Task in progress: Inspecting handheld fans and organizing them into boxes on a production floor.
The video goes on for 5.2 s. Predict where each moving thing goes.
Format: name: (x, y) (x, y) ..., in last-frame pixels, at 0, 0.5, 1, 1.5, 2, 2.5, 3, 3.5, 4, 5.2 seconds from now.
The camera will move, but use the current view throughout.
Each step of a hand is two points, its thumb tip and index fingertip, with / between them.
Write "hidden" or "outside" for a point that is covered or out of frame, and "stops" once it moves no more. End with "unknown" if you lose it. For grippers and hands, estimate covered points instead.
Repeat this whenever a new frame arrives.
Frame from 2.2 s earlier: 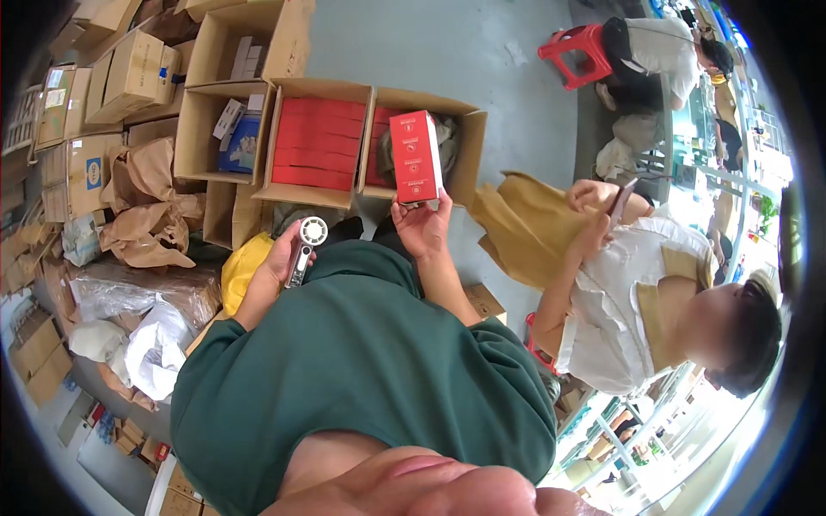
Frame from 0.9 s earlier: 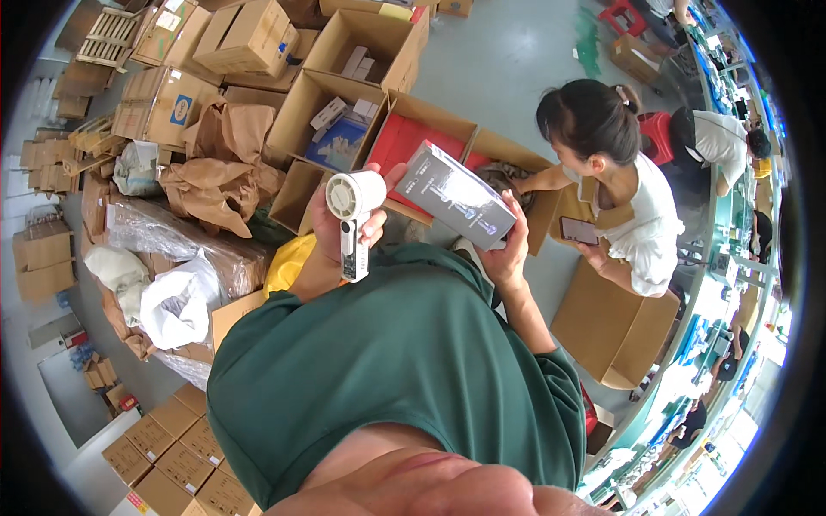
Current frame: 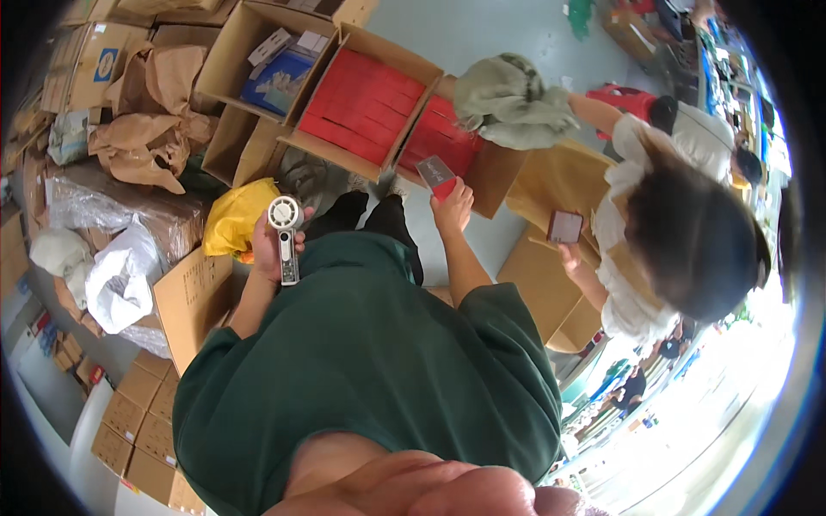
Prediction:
white handheld fan: (287, 236) (281, 264) (290, 268) (345, 223) (424, 225) (471, 277) (454, 285) (415, 266) (418, 266) (391, 244)
red and gray product box: (438, 177) (419, 169) (414, 165) (409, 160) stops
left hand: (264, 209)/(293, 204) (258, 243)/(280, 234) (268, 251)/(290, 244) (348, 211)/(338, 190) (425, 230)/(420, 198) (489, 282)/(491, 241) (475, 285)/(471, 246) (433, 250)/(430, 242) (350, 81)/(343, 70) (339, 143)/(338, 118)
right hand: (435, 197)/(459, 178) (418, 177)/(430, 156) (406, 169)/(409, 162) (366, 216)/(376, 192) (424, 242)/(439, 217) (484, 291)/(510, 278) (472, 293)/(485, 275) (429, 272)/(437, 248) (407, 273)/(420, 269) (383, 253)/(395, 247)

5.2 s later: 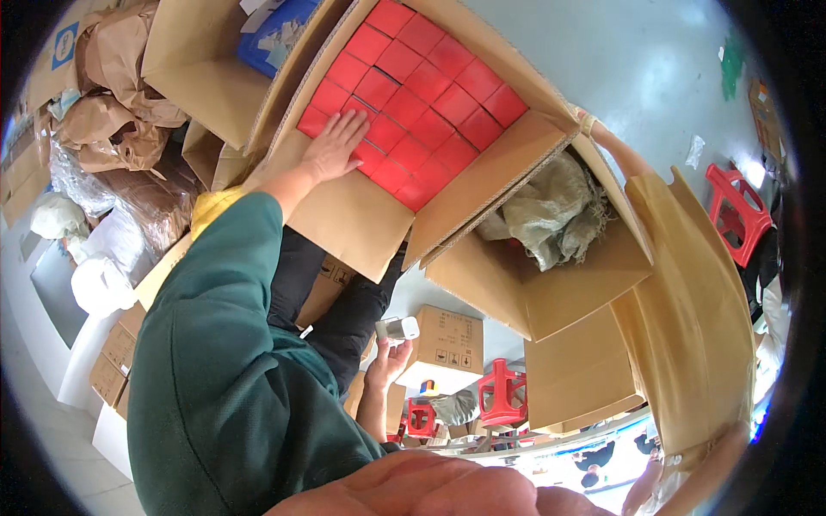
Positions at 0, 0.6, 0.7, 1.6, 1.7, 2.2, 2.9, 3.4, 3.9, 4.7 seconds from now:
white handheld fan: (398, 329) (402, 335) (404, 335) (418, 352) (421, 363) (427, 385) (423, 388) (419, 384) (412, 384) (377, 371)
red and gray product box: hidden (362, 115) (362, 115) (316, 139) (272, 174) (50, 405) hidden hidden (363, 235) (341, 116)
left hand: (363, 155)/(367, 114) (356, 115)/(375, 103) (357, 115)/(375, 105) (292, 165)/(305, 104) (221, 159)/(232, 112) (42, 331)/(102, 401) unknown
right hand: (382, 341)/(402, 332) (389, 343)/(410, 335) (389, 344)/(411, 336) (402, 364)/(426, 357) (403, 374)/(428, 367) (403, 396)/(433, 391) (402, 394)/(428, 393) (397, 391)/(419, 389) (392, 391)/(415, 390) (366, 381)/(388, 378)

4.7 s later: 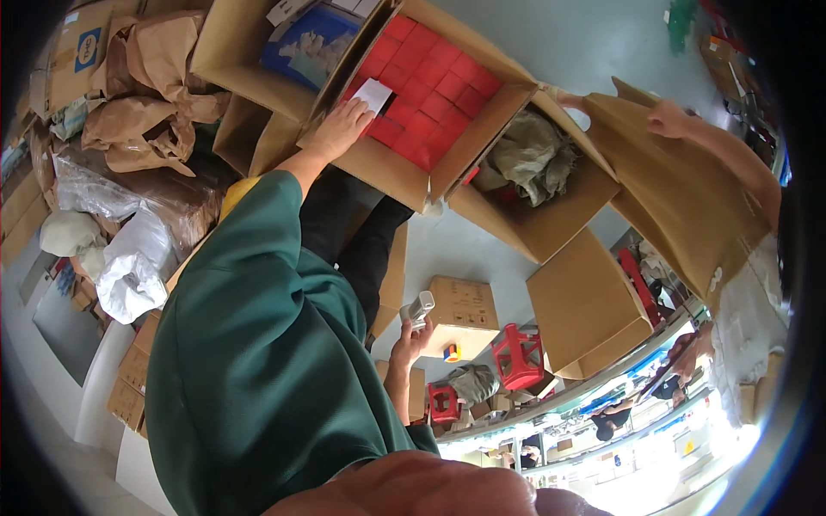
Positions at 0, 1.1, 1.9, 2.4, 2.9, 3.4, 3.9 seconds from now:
white handheld fan: (417, 310) (429, 308) (398, 348) (355, 329) (325, 308) (321, 302) (344, 262)
red and gray product box: (369, 99) (369, 123) hidden hidden hidden hidden hidden
left hand: (359, 125)/(370, 110) (376, 146)/(381, 115) (416, 186)/(446, 162) (416, 169)/(433, 135) (419, 175)/(439, 149) (413, 154)/(432, 138) (425, 144)/(438, 132)
right hand: (409, 320)/(427, 315) (417, 321)/(437, 317) (386, 353)/(397, 357) (346, 333)/(348, 337) (319, 312)/(317, 299) (318, 306)/(318, 291) (343, 266)/(331, 252)

